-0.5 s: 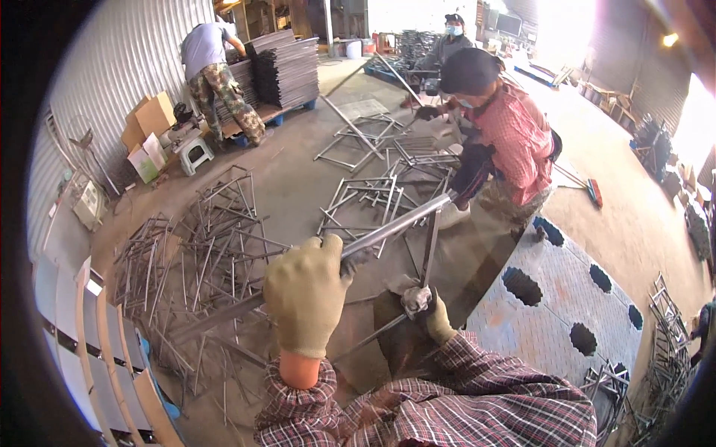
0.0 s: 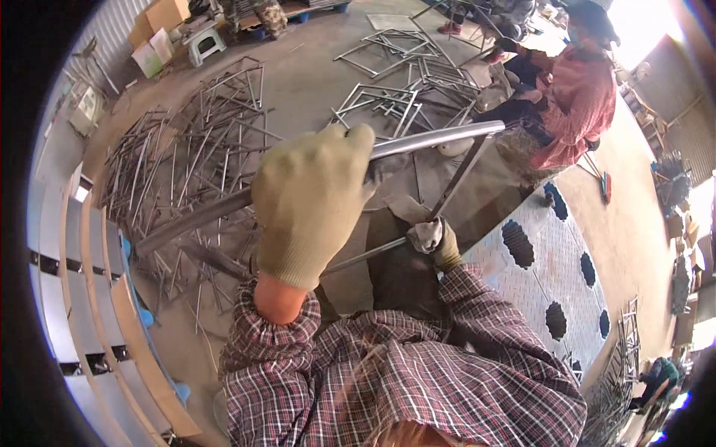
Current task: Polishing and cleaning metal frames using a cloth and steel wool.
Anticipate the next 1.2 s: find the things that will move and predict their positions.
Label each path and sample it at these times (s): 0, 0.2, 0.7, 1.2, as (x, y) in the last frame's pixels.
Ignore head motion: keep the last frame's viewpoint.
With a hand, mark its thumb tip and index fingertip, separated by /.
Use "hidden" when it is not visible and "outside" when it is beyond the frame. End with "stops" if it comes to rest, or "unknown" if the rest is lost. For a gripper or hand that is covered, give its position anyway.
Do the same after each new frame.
rectangular metal tube frame: (330, 207) (326, 206) (349, 170) (430, 137)
dirty grey cloth: (423, 234) (433, 225) (470, 160) (561, 144)
dark steel wool wad: (383, 169) (378, 177) (324, 167) (276, 159)
left hand: (368, 176)/(349, 155) (368, 171)/(351, 158) (373, 55)/(354, 51) (270, 148)/(285, 154)
right hand: (418, 226)/(416, 229) (438, 222)/(434, 217) (495, 164)/(478, 140) (573, 147)/(572, 130)

